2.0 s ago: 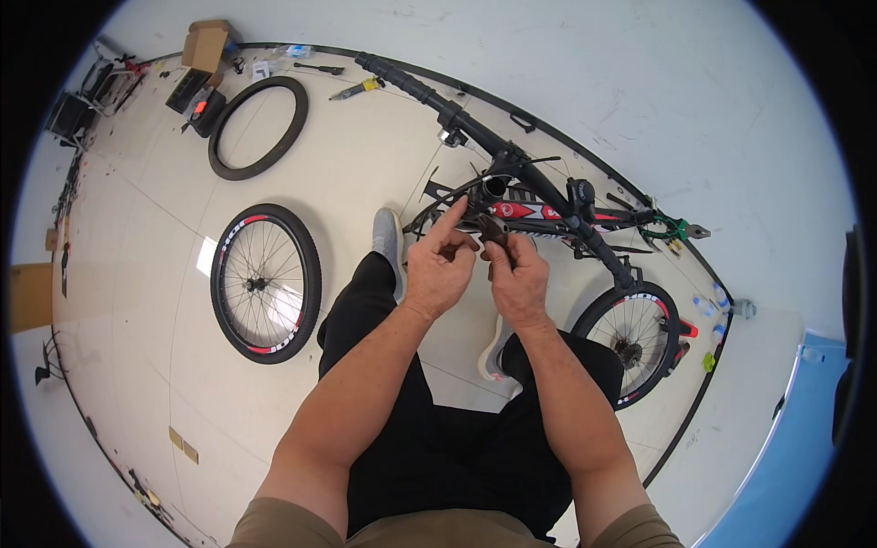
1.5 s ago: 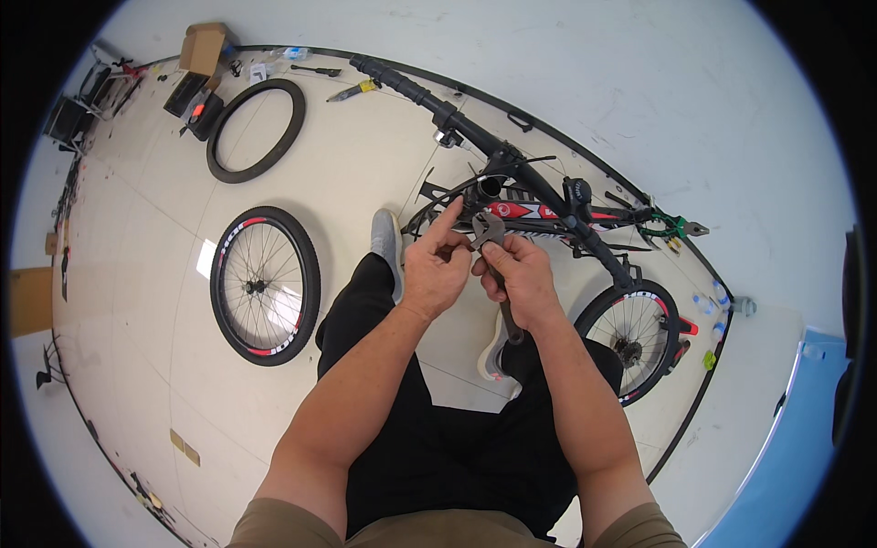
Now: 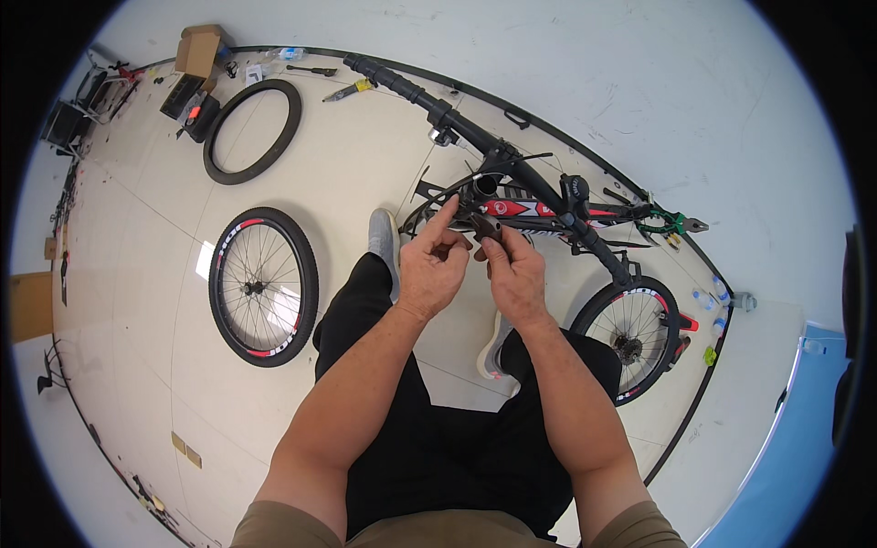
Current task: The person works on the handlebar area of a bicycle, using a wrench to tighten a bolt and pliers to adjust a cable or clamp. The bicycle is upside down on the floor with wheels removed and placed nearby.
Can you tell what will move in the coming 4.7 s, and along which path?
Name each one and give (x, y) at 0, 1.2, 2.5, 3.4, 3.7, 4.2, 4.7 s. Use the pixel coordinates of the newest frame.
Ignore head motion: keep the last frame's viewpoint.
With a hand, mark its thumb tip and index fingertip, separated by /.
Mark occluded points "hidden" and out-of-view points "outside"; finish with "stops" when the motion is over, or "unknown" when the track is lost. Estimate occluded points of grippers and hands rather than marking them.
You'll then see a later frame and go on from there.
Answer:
right hand: (487, 240)/(483, 234) (486, 243)/(488, 224) (485, 243)/(489, 222) (486, 242)/(491, 218) (489, 240)/(487, 225) (489, 238)/(480, 240) (486, 244)/(491, 220)

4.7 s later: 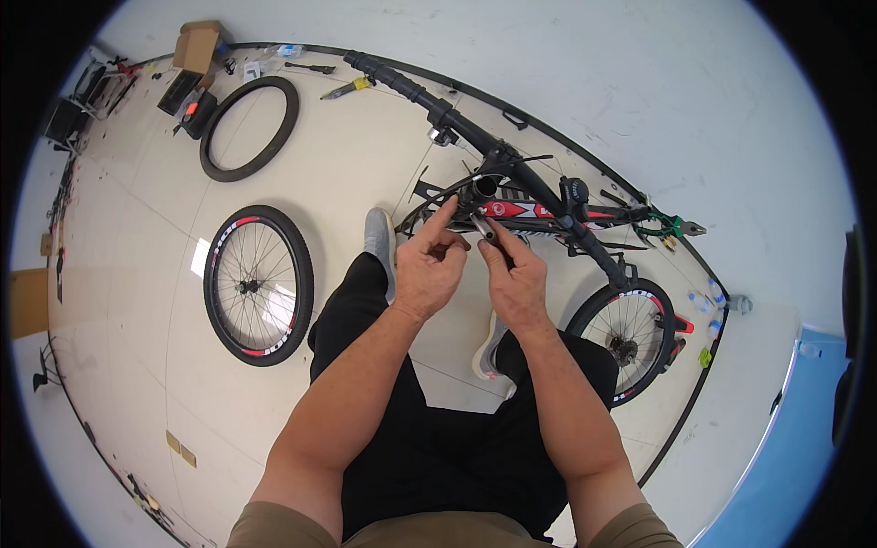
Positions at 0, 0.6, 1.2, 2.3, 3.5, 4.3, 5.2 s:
right hand: (484, 245)/(489, 221) (485, 243)/(487, 221) (487, 238)/(476, 247) (479, 246)/(487, 221) (483, 239)/(486, 225) (492, 225)/(478, 242) (475, 242)/(490, 220)

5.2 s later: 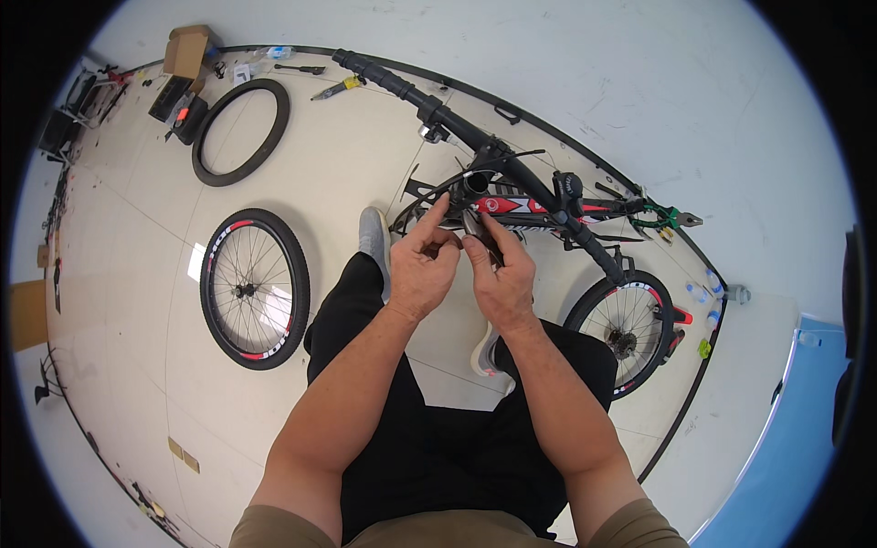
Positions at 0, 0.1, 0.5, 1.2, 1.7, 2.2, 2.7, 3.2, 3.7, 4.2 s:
adjustable wrench: (474, 229) (473, 228) (472, 229) (470, 223) (473, 222) (469, 225) (451, 220) (472, 217) (466, 277) (460, 240)
small black tool: (430, 251) (430, 251) (429, 251) (430, 252) (432, 252) (424, 251) (407, 258) (343, 327) (344, 300) (337, 303)
left hand: (452, 244)/(444, 198) (452, 243)/(444, 198) (451, 245)/(443, 197) (450, 246)/(441, 197) (451, 248)/(442, 197) (444, 248)/(436, 196) (431, 258)/(417, 201) (344, 320)/(359, 292) (350, 292)/(362, 267) (347, 292)/(358, 280)
right hand: (469, 240)/(484, 217) (468, 239)/(483, 216) (468, 239)/(482, 216) (471, 234)/(481, 216) (474, 230)/(477, 222) (473, 229)/(469, 225) (463, 231)/(458, 227) (470, 221)/(462, 227) (455, 253)/(446, 249) (454, 243)/(454, 238)

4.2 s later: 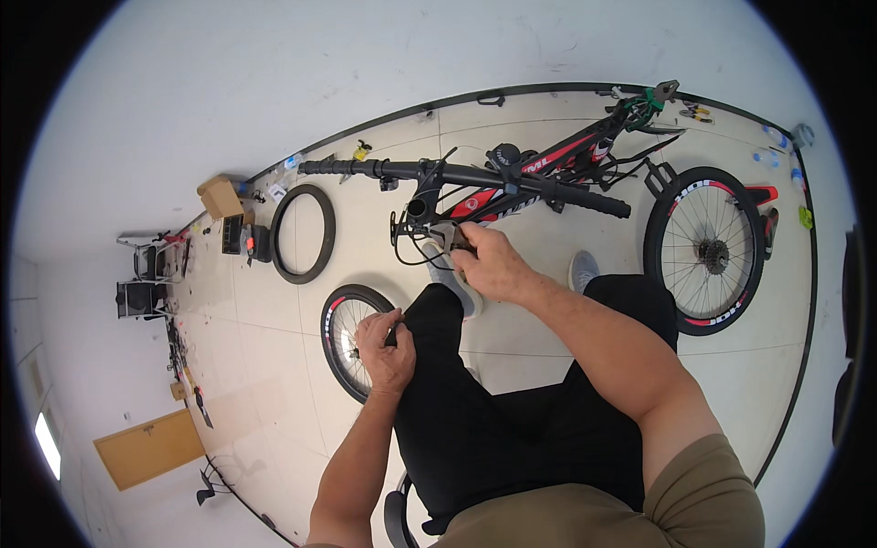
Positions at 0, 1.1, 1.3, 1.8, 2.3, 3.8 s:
adjustable wrench: (463, 247) (487, 262) stops

